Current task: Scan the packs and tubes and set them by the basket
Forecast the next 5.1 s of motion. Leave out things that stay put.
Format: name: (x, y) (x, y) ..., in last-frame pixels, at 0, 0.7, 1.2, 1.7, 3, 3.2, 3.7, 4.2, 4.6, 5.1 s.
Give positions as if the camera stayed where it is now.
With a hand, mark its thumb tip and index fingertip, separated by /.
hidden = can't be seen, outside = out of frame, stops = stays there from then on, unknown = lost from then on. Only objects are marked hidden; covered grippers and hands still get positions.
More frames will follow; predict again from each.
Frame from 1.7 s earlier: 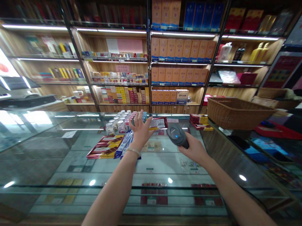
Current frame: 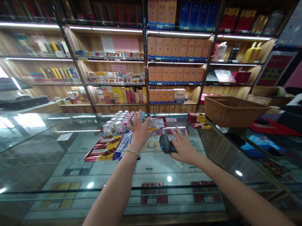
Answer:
black handheld barcode scanner: (169, 146) (175, 145) stops
red and yellow snack pack: (157, 124) (162, 125) (164, 126) (165, 126) (171, 125) (170, 123) (167, 120) (191, 115) (206, 112) (204, 115)
left hand: (153, 130)/(151, 119) (157, 132)/(156, 120) (162, 134)/(162, 118) (163, 132)/(163, 120) (163, 132)/(160, 118) (162, 130)/(158, 117) (159, 127)/(154, 116) (181, 122)/(175, 112) (198, 118)/(191, 108) (197, 124)/(191, 117)
right hand: (170, 154)/(171, 145) (172, 132)/(171, 118) (171, 133)/(170, 120) (171, 134)/(169, 118) (175, 132)/(176, 120) (175, 129)/(177, 116) (174, 125)/(175, 117) (196, 121)/(196, 113) (211, 117)/(211, 110) (208, 122)/(207, 116)

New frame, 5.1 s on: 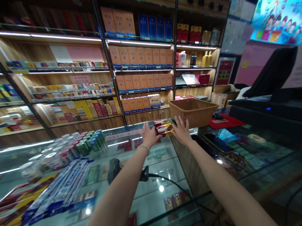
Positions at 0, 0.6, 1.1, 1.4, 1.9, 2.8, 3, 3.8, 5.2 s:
red and yellow snack pack: (164, 127) (164, 132) (165, 132) (165, 133) (165, 133) (162, 138) stops
left hand: (161, 136)/(156, 129) (162, 137)/(157, 133) (161, 139)/(160, 134) (161, 140)/(161, 134) (162, 140)/(160, 129) (152, 137)/(149, 120) (140, 133)/(135, 117) (79, 161)/(78, 145) outside/(5, 194)
right hand: (172, 131)/(171, 125) (172, 133)/(171, 130) (172, 135)/(172, 132) (172, 136)/(172, 132) (171, 136)/(171, 129) (162, 133)/(160, 122) (152, 132)/(151, 120) (114, 154)/(115, 139) (25, 214)/(46, 185)

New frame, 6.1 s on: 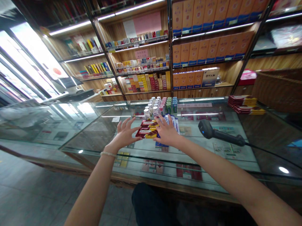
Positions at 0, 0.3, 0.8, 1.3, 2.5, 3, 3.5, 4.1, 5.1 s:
red and yellow snack pack: (147, 132) (146, 133) (148, 124) (179, 107) (205, 106) (210, 104) (210, 106) (214, 109) (212, 105)
left hand: (141, 138)/(141, 129) (140, 140)/(138, 130) (141, 132)/(137, 121) (171, 115)/(165, 103) (195, 113)/(191, 101) (200, 112)/(203, 96) (202, 111)/(202, 100) (208, 115)/(210, 99) (202, 112)/(196, 94)
right hand: (153, 139)/(156, 128) (152, 140)/(155, 129) (156, 131)/(157, 118) (187, 114)/(187, 102) (211, 111)/(215, 100) (211, 110)/(216, 98) (208, 113)/(211, 100) (212, 113)/(213, 97) (213, 111)/(217, 100)

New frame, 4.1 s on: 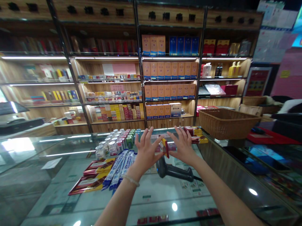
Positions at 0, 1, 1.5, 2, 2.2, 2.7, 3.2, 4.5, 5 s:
black handheld barcode scanner: (172, 170) (172, 170) (172, 170) (165, 168) (166, 168) (171, 151) (173, 150) (177, 146) (169, 160)
red and yellow snack pack: (165, 148) (164, 143) (163, 142) (157, 138) (157, 139) (153, 137) stops
left hand: (164, 152)/(162, 137) (160, 149)/(152, 132) (158, 150)/(155, 136) (151, 146)/(147, 134) (151, 146)/(147, 134) (149, 144)/(143, 134) stops
right hand: (170, 150)/(167, 134) (170, 147)/(171, 136) (169, 147)/(170, 135) (163, 174)/(166, 147) (164, 181)/(167, 161) (173, 159)/(171, 150) (173, 161)/(170, 152) (177, 156)/(176, 150) (173, 169)/(172, 161)

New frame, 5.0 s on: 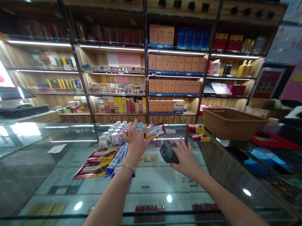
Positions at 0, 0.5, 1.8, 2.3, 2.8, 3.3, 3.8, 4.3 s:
black handheld barcode scanner: (170, 154) (167, 160) (174, 159) stops
red and yellow snack pack: (155, 131) (156, 131) (164, 138) (165, 137) (170, 145) (169, 137) (166, 134) (169, 128)
left hand: (150, 138)/(146, 127) (151, 138)/(146, 127) (161, 145)/(161, 131) (163, 143)/(161, 129) (169, 149)/(169, 134) (164, 146)/(161, 128) (159, 142)/(155, 129) (164, 136)/(159, 124)
right hand: (173, 163)/(172, 156) (166, 166)/(167, 147) (168, 145)/(168, 132) (173, 141)/(173, 125) (170, 148)/(168, 134) (173, 144)/(175, 133) (173, 138)/(179, 130) (179, 131)/(181, 127)

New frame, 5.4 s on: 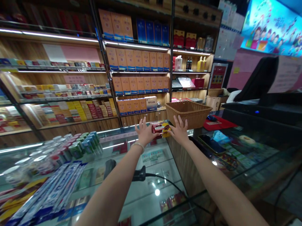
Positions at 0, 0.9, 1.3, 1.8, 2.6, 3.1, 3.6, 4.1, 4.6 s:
red and yellow snack pack: (161, 128) (161, 133) (161, 133) (161, 133) (159, 139) stops
left hand: (159, 134)/(153, 126) (158, 138)/(154, 132) (156, 137)/(155, 135) (157, 138)/(155, 134) (152, 143)/(148, 130) (126, 145)/(125, 132) (97, 154)/(98, 141) (69, 170)/(73, 158) (8, 200)/(14, 187)
right hand: (168, 130)/(169, 127) (168, 135)/(168, 131) (169, 136)/(167, 133) (168, 137)/(167, 132) (165, 138)/(164, 129) (144, 140)/(143, 128) (117, 149)/(117, 135) (105, 160)/(109, 147) (65, 189)/(76, 169)

